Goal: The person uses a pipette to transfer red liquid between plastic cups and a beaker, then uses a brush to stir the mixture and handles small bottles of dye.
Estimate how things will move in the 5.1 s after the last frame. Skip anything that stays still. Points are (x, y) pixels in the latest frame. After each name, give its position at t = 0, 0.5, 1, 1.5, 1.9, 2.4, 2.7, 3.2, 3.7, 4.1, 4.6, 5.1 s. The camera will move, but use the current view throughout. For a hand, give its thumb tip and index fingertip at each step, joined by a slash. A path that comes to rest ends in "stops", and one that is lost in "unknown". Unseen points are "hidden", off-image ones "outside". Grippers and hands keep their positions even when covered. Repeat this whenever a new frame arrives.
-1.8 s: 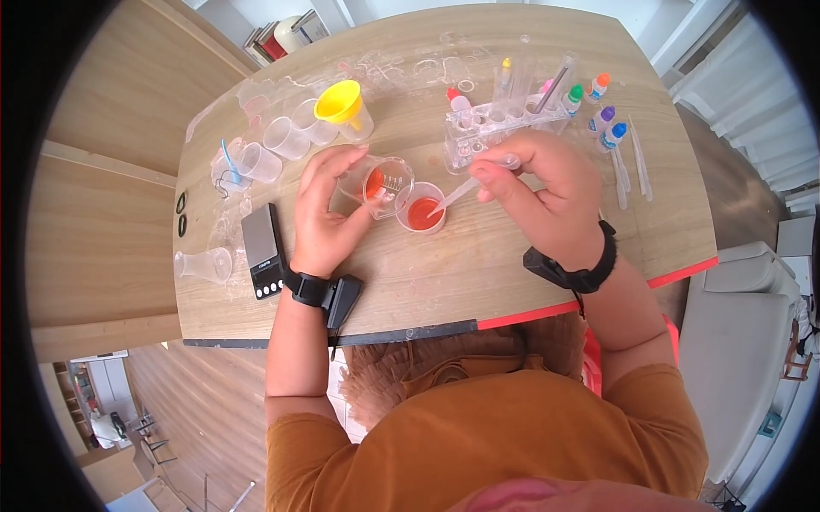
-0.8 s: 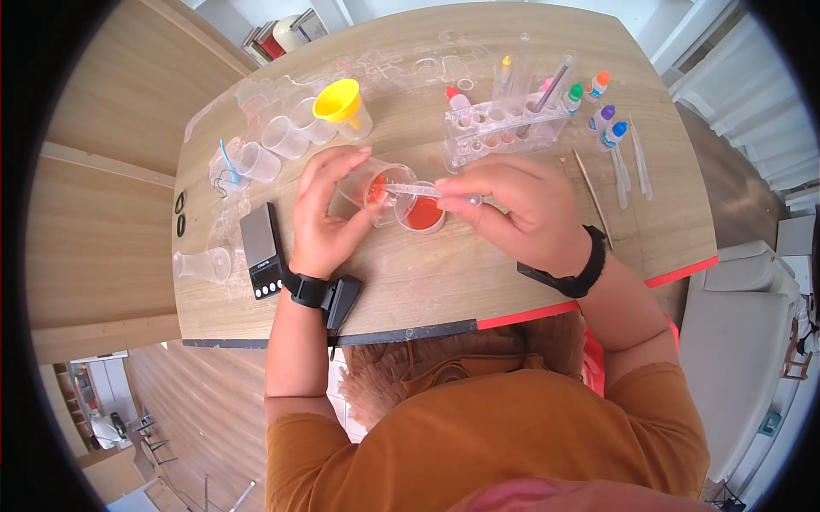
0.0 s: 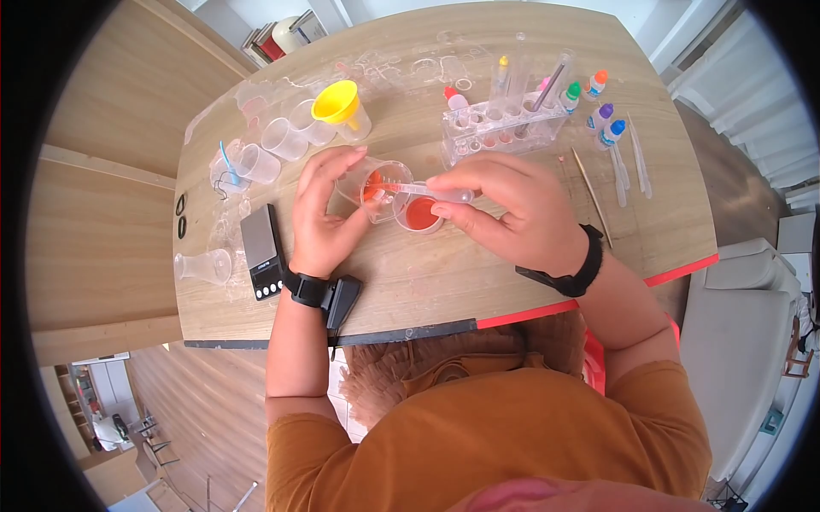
clear plastic pipette: (420, 191) (430, 185) (475, 170) (466, 182) (465, 189) (434, 187) (421, 191) (424, 190) (423, 187) (432, 181) (482, 164) (467, 178)
right hand: (446, 207)/(436, 186) (453, 199)/(445, 173) (497, 156)/(496, 144) (471, 177)/(483, 166) (469, 182)/(485, 172) (457, 201)/(453, 176) (447, 210)/(434, 190) (451, 206)/(440, 192) (447, 204)/(439, 183) (453, 195)/(448, 169) (495, 156)/(495, 139) (470, 173)/(487, 162)

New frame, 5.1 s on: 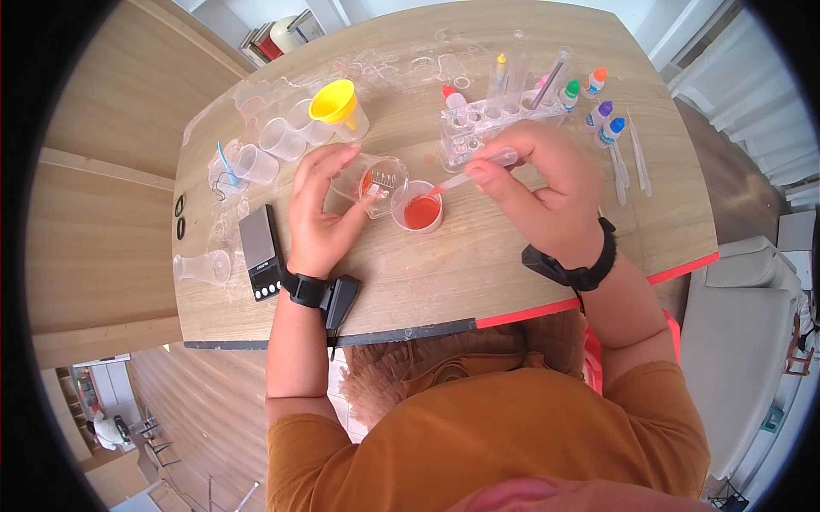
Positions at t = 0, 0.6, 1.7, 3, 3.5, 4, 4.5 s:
clear plastic pipette: (465, 177) (474, 179) (422, 193) (478, 162) (460, 181) (459, 184) (436, 177)
right hand: (468, 172)/(484, 160) (483, 172)/(496, 163) (447, 206)/(440, 195) (494, 152)/(490, 140) (467, 176)/(482, 168) (463, 180)/(481, 173) (465, 188)/(460, 161)

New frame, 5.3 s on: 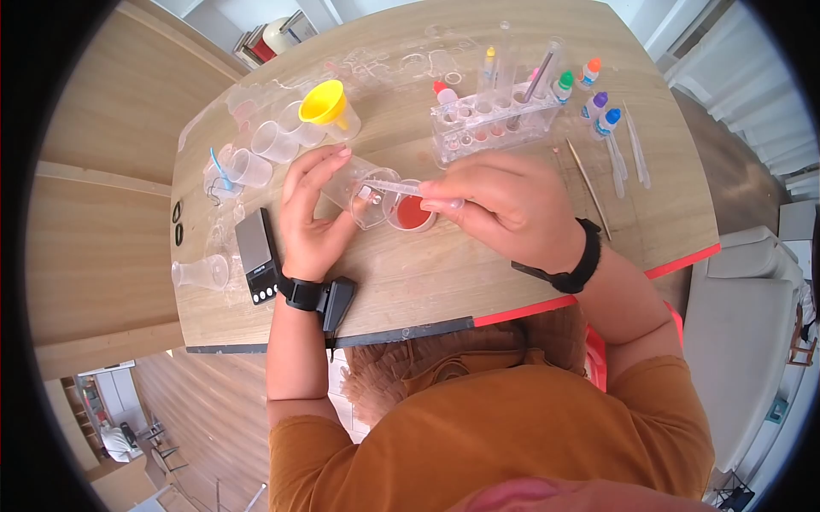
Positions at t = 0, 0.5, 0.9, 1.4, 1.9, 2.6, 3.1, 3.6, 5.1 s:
clear plastic pipette: (413, 191) (410, 187) (412, 186) (411, 183) (465, 163) (451, 175) (468, 186) (411, 191) (454, 178)
right hand: (441, 205)/(431, 194) (436, 204)/(428, 185) (435, 206)/(423, 176) (438, 200)/(426, 171) (489, 154)/(487, 132) (462, 173)/(477, 164) (478, 171)/(489, 163) (436, 204)/(427, 181) (474, 174)/(478, 159)

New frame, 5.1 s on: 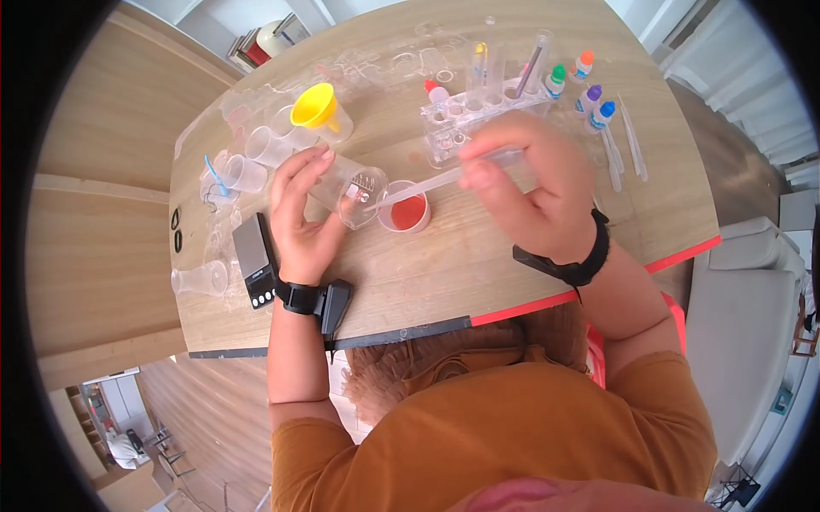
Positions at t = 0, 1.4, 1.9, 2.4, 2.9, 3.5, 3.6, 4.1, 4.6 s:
clear plastic pipette: (442, 179) (434, 209) (434, 209) (478, 210) (485, 209) (476, 204) (468, 220) (428, 248) (377, 205)
small glass beaker: (351, 191) (329, 170) (339, 181) (352, 192) (373, 209) (382, 202) stops
plastic cup of red liquid: (404, 207) (404, 207) (404, 207) (422, 232) (422, 225) (415, 207) (407, 217) (381, 237) (342, 191)
left hand: (347, 195)/(329, 154) (354, 187)/(324, 147) (371, 198)/(337, 156) (380, 214)/(358, 166) (397, 233)/(391, 183) (407, 242)/(377, 167) (405, 251)/(366, 166) (403, 246)/(382, 196) (348, 198)/(324, 158)
right hand: (461, 175)/(465, 160) (420, 232)/(408, 157) (421, 240)/(389, 143) (442, 263)/(386, 145) (435, 264)/(404, 121) (423, 252)/(406, 110) (419, 260)/(400, 122) (400, 271)/(368, 160) (418, 226)/(393, 204)

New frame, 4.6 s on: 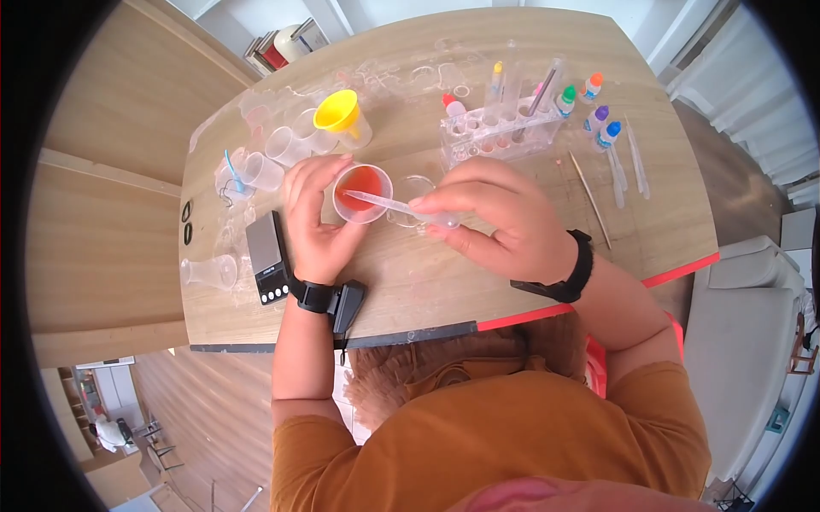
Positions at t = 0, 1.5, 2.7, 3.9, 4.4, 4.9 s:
clear plastic pipette: (400, 206) (411, 199) (477, 159) (471, 152) (419, 185) (419, 192)
right hand: (437, 228)/(417, 205) (439, 223)/(428, 193) (499, 146)/(493, 136) (501, 149)/(493, 133) (448, 199)/(438, 178) (448, 201)/(436, 182)

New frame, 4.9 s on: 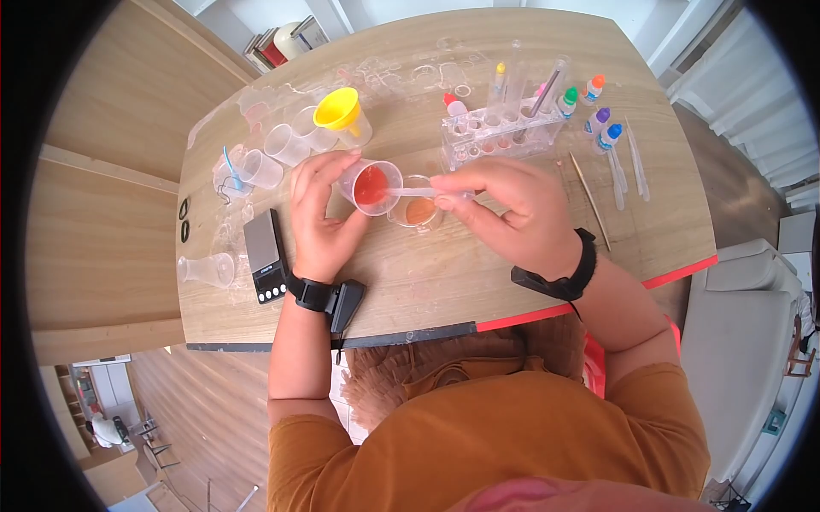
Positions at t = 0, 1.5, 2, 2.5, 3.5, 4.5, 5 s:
clear plastic pipette: (420, 192) (462, 177) (474, 175) (424, 179) (421, 191) (478, 156) (463, 173)
right hand: (450, 201)/(438, 182) (474, 169)/(479, 160) (495, 162)/(495, 154) (454, 199)/(444, 174) (450, 208)/(437, 183) (507, 134)/(501, 129) (474, 164)/(479, 159)

